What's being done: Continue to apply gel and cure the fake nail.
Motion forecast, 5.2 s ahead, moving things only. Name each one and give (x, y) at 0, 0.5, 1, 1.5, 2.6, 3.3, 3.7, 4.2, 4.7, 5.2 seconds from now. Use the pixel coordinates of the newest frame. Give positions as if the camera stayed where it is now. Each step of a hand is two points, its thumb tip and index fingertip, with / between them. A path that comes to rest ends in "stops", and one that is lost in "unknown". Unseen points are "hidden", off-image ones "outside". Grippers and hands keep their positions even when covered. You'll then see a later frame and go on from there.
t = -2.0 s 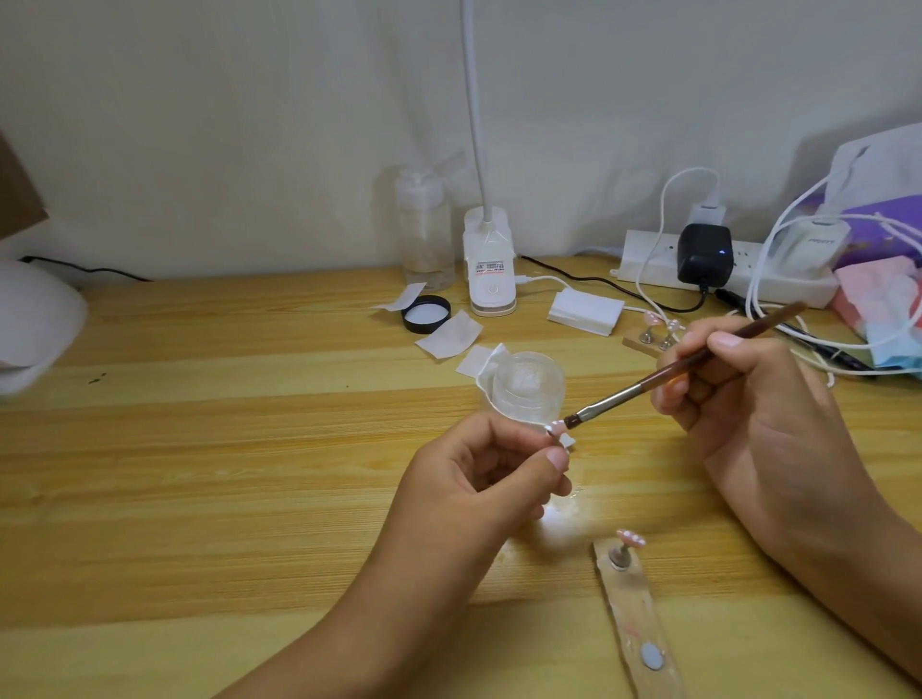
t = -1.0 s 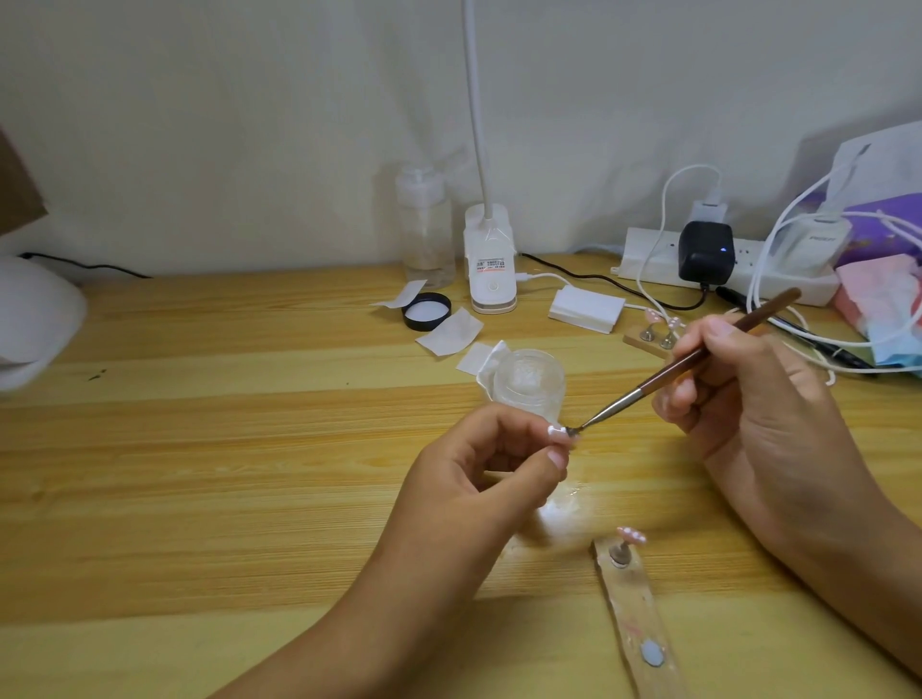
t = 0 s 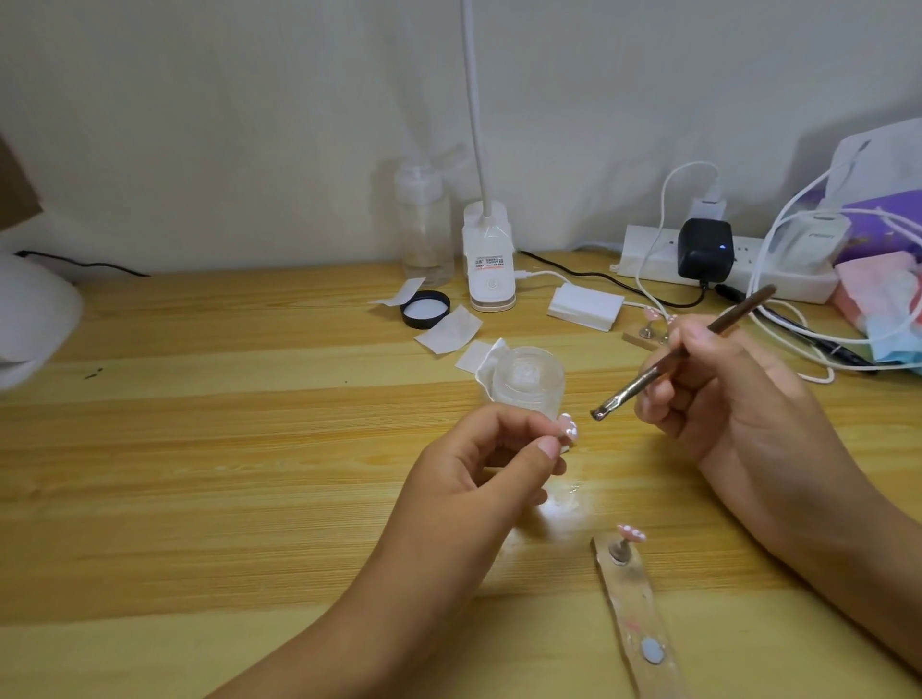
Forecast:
brown-handled nail brush: (683, 352) (676, 359) (680, 367) (687, 360) (681, 362) (684, 369) (686, 374) (703, 354) (700, 354) (701, 343)
pink fake nail on metal stand: (568, 429) (568, 439) (580, 454) (582, 460) (579, 439) (572, 439) (569, 444) (572, 440) (666, 626) (667, 629)
left hand: (558, 444)/(584, 438) (565, 456)/(582, 454) (580, 475)/(589, 473) (582, 473)/(587, 479) (588, 470)/(587, 462) (581, 469)/(576, 467) (578, 472)/(578, 468) (586, 471)/(580, 449) (678, 643)/(662, 635) outside
right hand: (688, 332)/(666, 342) (666, 353)/(662, 358) (676, 352)/(669, 363) (672, 343)/(673, 351) (675, 346)/(677, 351) (690, 366)/(675, 364) (685, 381)/(671, 374) (701, 353)/(697, 351) (700, 347)/(692, 350) (691, 341)/(674, 337)

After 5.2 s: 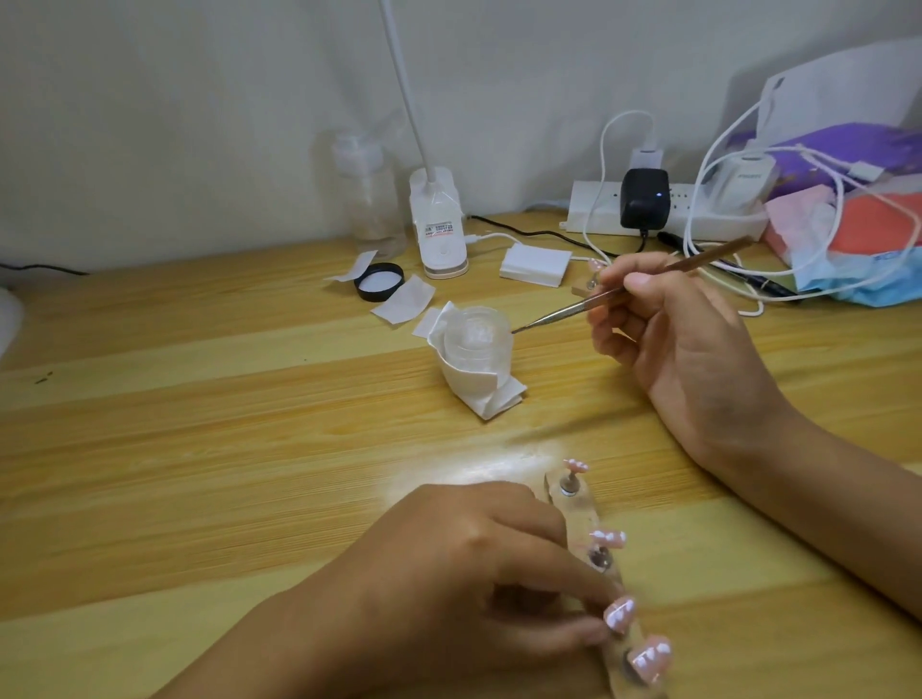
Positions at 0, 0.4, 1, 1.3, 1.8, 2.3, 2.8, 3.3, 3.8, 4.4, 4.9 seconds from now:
brown-handled nail brush: (628, 285) (624, 281) (644, 281) (630, 277) (626, 284) (612, 312) (611, 308) (634, 295) (654, 290) (640, 291) (632, 280)
clear gel jar: (474, 347) (474, 347) (474, 347) (474, 347) (476, 341) (510, 346) (496, 339) (483, 340) stops
pink fake nail on metal stand: (619, 614) (621, 606) (419, 337) (414, 329) (419, 335) (453, 350) (456, 353) (437, 344) (435, 342) stops
left hand: (624, 615)/(617, 603) (640, 615)/(617, 588) (426, 350)/(436, 343) (442, 338)/(437, 333) (427, 338)/(444, 342) (466, 369)/(485, 350) (468, 371)/(493, 342) (445, 357)/(457, 356) (445, 358)/(455, 360) (432, 352)/(448, 345) (435, 350)/(446, 344)
right hand: (621, 285)/(603, 281) (607, 281)/(583, 277) (632, 283)/(592, 280) (618, 284)/(596, 270) (631, 282)/(589, 283) (594, 310)/(566, 331) (598, 302)/(569, 330) (656, 281)/(621, 299) (684, 279)/(665, 293) (651, 298)/(628, 311) (652, 277)/(617, 285)

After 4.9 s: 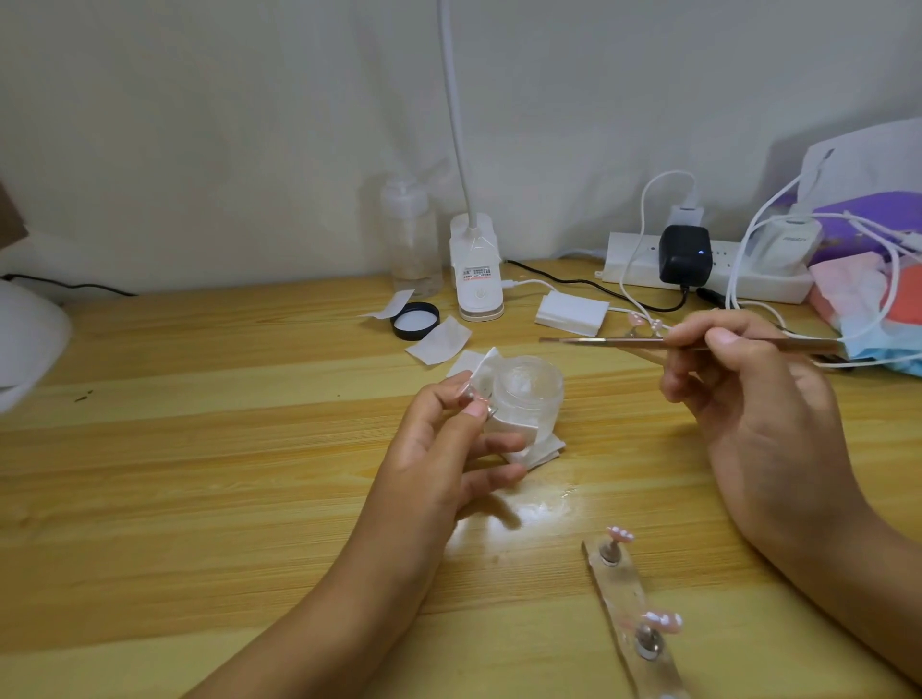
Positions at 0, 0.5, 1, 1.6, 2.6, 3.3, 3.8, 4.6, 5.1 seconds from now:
brown-handled nail brush: (686, 343) (682, 354) (689, 357) (692, 345) (675, 375) (680, 376) (685, 378) (687, 382) (689, 374)
pink fake nail on metal stand: (474, 393) (475, 395) (474, 392) (511, 413) (566, 448) (571, 461) (578, 467) stops
left hand: (475, 399)/(487, 393) (482, 404)/(491, 392) (475, 403)/(490, 394) (525, 437)/(532, 434) (559, 468)/(569, 466) (565, 477)/(575, 476) (569, 486)/(579, 485) stops
right hand: (705, 341)/(671, 349) (696, 331)/(684, 344) (710, 343)/(686, 350) (713, 317)/(684, 329) (679, 338)/(675, 362) (686, 343)/(675, 369) (691, 341)/(687, 367) (689, 344)/(682, 371) (692, 333)/(692, 363)

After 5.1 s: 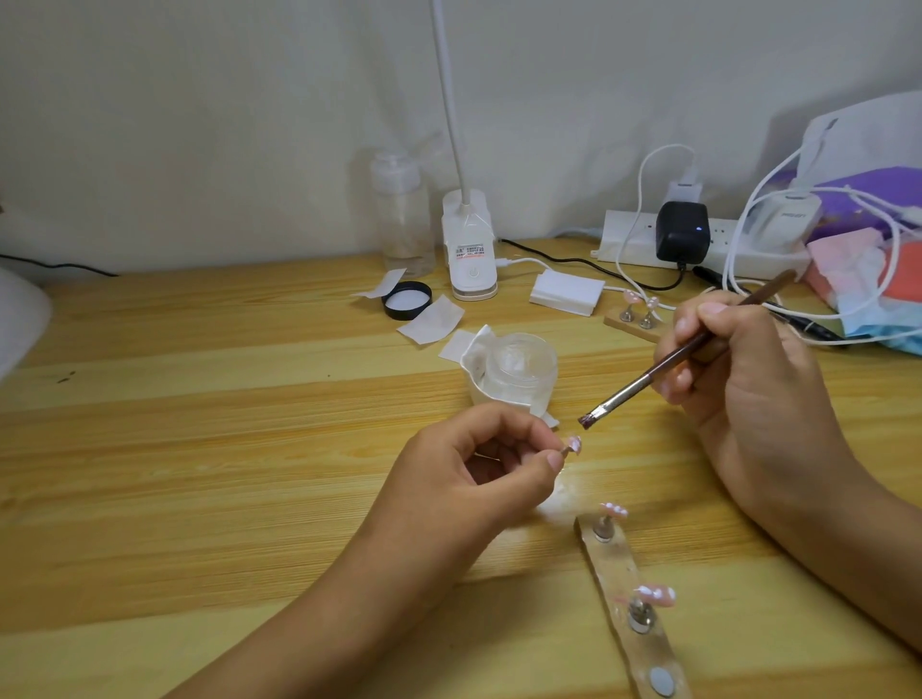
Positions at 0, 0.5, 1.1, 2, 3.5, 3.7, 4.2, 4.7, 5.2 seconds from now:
brown-handled nail brush: (686, 349) (669, 362) (677, 354) (690, 337) (667, 341) (679, 332) (664, 341) (681, 328) (676, 350)
pink fake nail on metal stand: (572, 445) (577, 450) (575, 452) (564, 432) (566, 437) (564, 431) (556, 434) (558, 427) (551, 427)
left hand: (563, 464)/(575, 465) (563, 467)/(575, 467) (566, 469)/(574, 469) (560, 452)/(565, 453) stops
right hand: (689, 308)/(689, 337) (669, 324)/(669, 350) (681, 318)/(678, 339) (696, 301)/(679, 318) (660, 312)/(651, 333) (679, 303)/(667, 319) (662, 315)/(646, 333) (671, 300)/(664, 318) (681, 342)/(662, 344)

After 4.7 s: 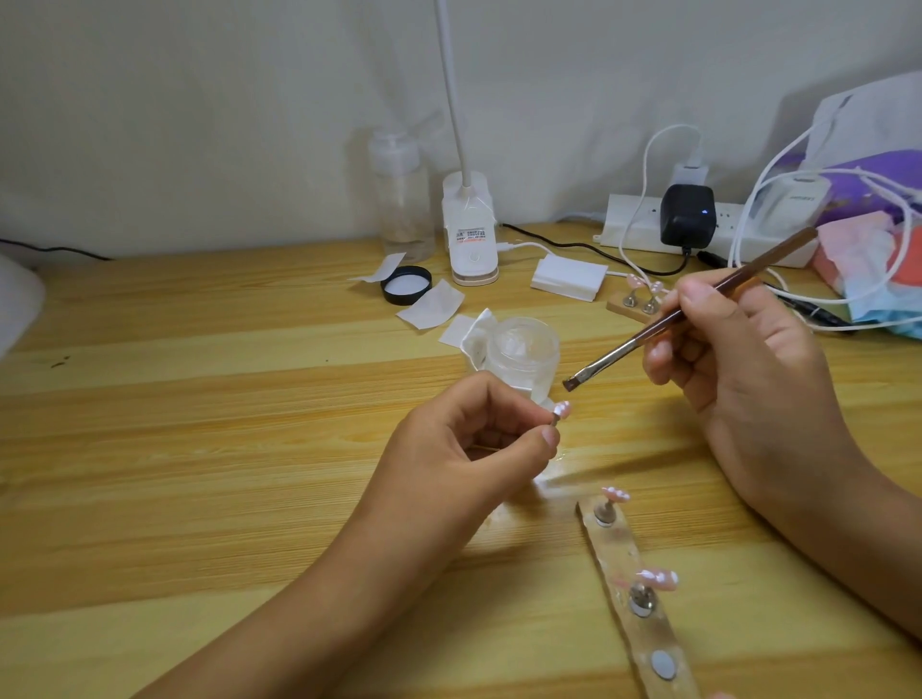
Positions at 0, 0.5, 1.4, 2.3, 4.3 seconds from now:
brown-handled nail brush: (687, 310) (681, 333) (683, 330) (696, 311) hidden
pink fake nail on metal stand: (560, 411) (553, 410) (555, 410) (680, 632) hidden
left hand: (558, 439)/(561, 436) (558, 439)/(564, 432) (554, 442)/(555, 438) (662, 578)/(634, 584) unknown
right hand: (677, 282)/(670, 299) (687, 325)/(667, 327) (679, 327)/(662, 326) (692, 297)/(682, 308) unknown

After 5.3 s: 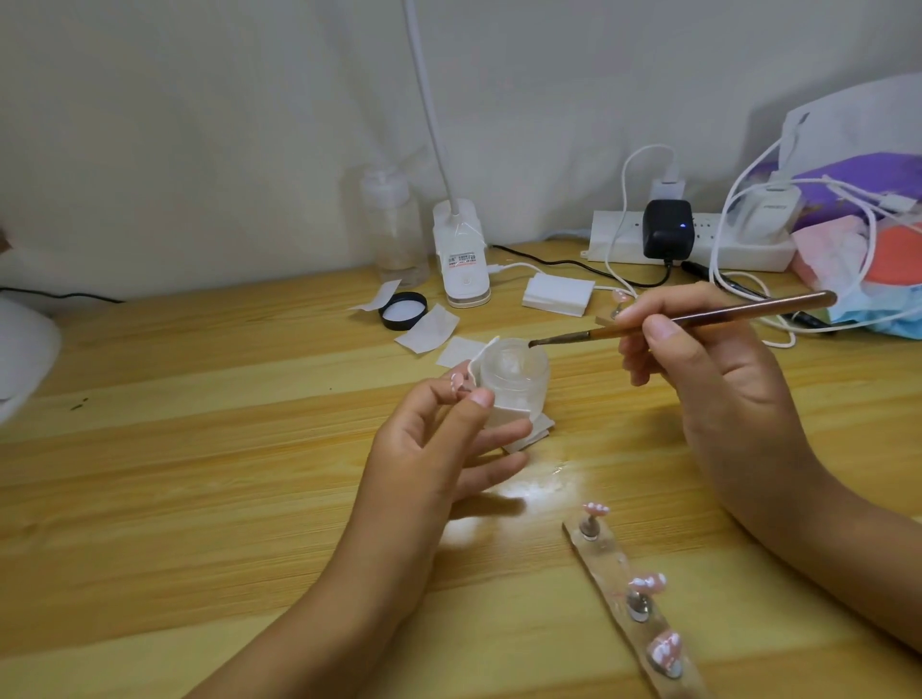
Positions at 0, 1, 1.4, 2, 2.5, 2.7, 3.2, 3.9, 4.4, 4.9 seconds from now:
brown-handled nail brush: (683, 320) (668, 318) (662, 328) (600, 365) (601, 361) (612, 358) (636, 353) (638, 364) (631, 367) (624, 360)
clear gel jar: (513, 380) (509, 377) (509, 377) (493, 378) (500, 378) (504, 378) (513, 380) (528, 383) stops
pink fake nail on metal stand: (462, 379) (453, 388) (452, 379) (447, 386) (457, 385) (456, 375) (479, 399) (512, 425) (520, 432) (523, 433)
left hand: (492, 385)/(493, 388) (480, 384)/(475, 400) (480, 389)/(474, 404) (487, 392)/(479, 402) (497, 396)/(486, 401) (492, 386)/(487, 389) (522, 411)/(517, 413) (545, 451)/(548, 442) (557, 458)/(556, 447) (560, 462)/(561, 449)
right hand: (645, 329)/(613, 324) (672, 306)/(624, 303) (629, 341)/(594, 329) (584, 377)/(536, 365) (591, 374)/(542, 363) (594, 370)/(545, 361) (600, 364)/(565, 358) (612, 368)/(583, 379) (606, 370)/(577, 380) (602, 362)/(577, 374)

